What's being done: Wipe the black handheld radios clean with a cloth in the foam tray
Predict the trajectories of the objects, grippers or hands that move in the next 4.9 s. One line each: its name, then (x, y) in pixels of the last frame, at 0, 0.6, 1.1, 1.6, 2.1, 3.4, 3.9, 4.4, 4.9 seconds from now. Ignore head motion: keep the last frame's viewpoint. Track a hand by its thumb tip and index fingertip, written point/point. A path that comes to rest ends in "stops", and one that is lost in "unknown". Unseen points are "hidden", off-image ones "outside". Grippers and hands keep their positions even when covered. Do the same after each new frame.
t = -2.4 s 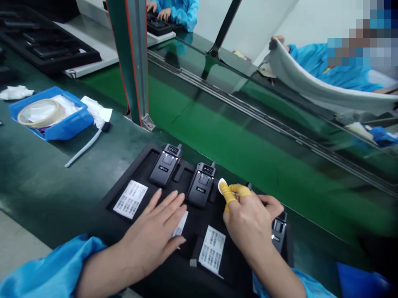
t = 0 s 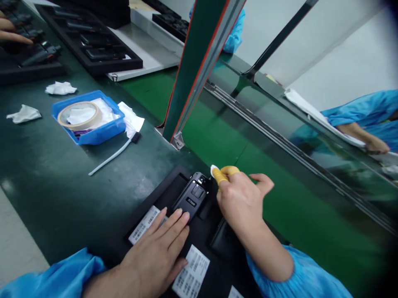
small white wiping cloth: (213, 171) (211, 181) (198, 179) (199, 173) (204, 205) (303, 293) outside outside outside
right hand: (224, 181)/(215, 190) (222, 198)/(213, 204) (214, 193)/(205, 196) (215, 187)/(206, 188) (218, 221)/(205, 210) outside/(302, 297) unknown

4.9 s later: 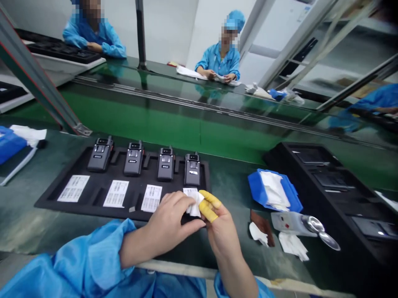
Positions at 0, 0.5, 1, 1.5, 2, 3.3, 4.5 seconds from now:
small white wiping cloth: (194, 203) (190, 213) (183, 221) (202, 216) (200, 218) (298, 200) (194, 162)
left hand: (199, 215)/(197, 208) (184, 213)/(184, 215) (182, 210)/(179, 214) (197, 220)/(196, 205) (202, 211)/(199, 213) (190, 207)/(200, 200) (192, 212)/(198, 195)
right hand: (202, 204)/(202, 194) (190, 212)/(192, 196) (194, 219)/(189, 220) (202, 218)/(200, 214) (205, 218)/(214, 201) (301, 207)/(300, 216) (202, 159)/(197, 162)

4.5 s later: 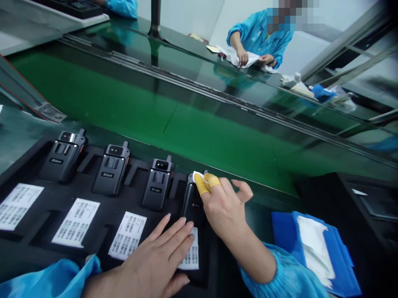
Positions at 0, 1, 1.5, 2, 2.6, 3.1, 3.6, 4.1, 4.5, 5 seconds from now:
small white wiping cloth: (197, 176) (215, 211) (182, 176) (158, 165) (184, 178) (155, 192) (154, 180) (109, 156) (119, 156) (120, 178)
left hand: (182, 272)/(195, 241) (192, 277)/(197, 242) (149, 258)/(157, 226) (148, 262)/(157, 225) (148, 256)/(158, 225) (152, 260)/(158, 223) (115, 262)/(123, 224) (104, 245)/(113, 211) (104, 243)/(111, 210) (103, 242)/(111, 211)
right hand: (211, 189)/(202, 188) (226, 229)/(220, 238) (195, 191)/(189, 199) (167, 177)/(164, 185) (189, 192)/(186, 201) (161, 207)/(158, 209) (162, 196)/(160, 203) (115, 163)/(115, 167) (124, 167)/(123, 177) (126, 188)/(124, 192)

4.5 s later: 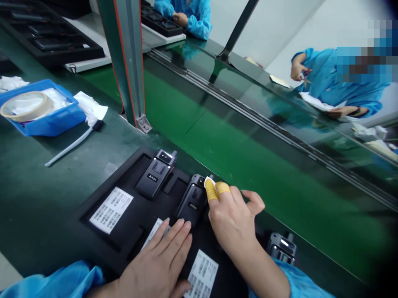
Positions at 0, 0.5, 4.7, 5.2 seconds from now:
small white wiping cloth: (209, 182) (206, 205) hidden outside
black handheld radio: (193, 202) (193, 202) (194, 187) (204, 193)
left hand: (185, 275)/(194, 239) (189, 277)/(194, 240) (177, 198)/(187, 206) (260, 297)/(237, 226)
right hand: (219, 199)/(209, 206) (218, 224)/(209, 223) unknown

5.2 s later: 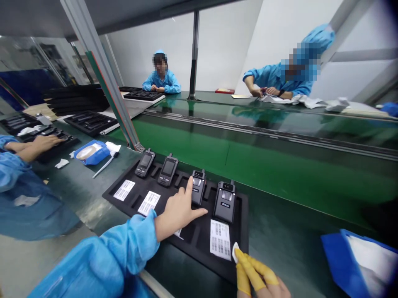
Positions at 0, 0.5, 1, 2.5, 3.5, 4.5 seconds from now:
small white wiping cloth: (236, 252) (239, 254) (241, 254) (279, 268) (232, 182) (235, 183)
black handheld radio: (225, 201) (225, 201) (225, 201) (227, 190) (224, 187) (224, 187)
left hand: (202, 212)/(189, 181) (193, 181)/(201, 187) (183, 189)/(191, 194) (216, 204)/(223, 206) (218, 246)/(220, 215) (217, 251)/(223, 217)
right hand: (242, 264)/(245, 255) (244, 267)/(242, 257) (247, 269)/(246, 258) (297, 294)/(291, 274) (243, 188)/(234, 185) (246, 190)/(238, 193)

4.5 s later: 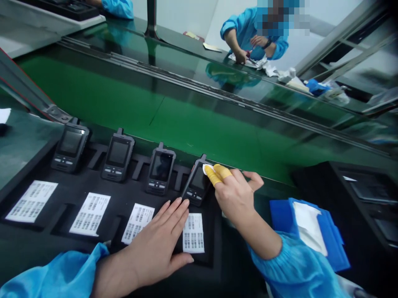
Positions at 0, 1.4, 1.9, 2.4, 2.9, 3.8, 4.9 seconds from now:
small white wiping cloth: (207, 169) (198, 200) (161, 167) (153, 161) (157, 160) (151, 186) (121, 150)
left hand: (189, 258)/(194, 214) (189, 255)/(191, 214) (157, 243)/(153, 211) (156, 242)/(153, 208) (156, 239)/(153, 209) (155, 239)/(154, 208) (112, 219)/(111, 193)
right hand: (220, 178)/(209, 181) (212, 211)/(198, 206) (177, 173)/(169, 175) (161, 174)/(158, 175) (169, 165)/(165, 168) (161, 190)/(156, 193) (133, 158)/(129, 161)

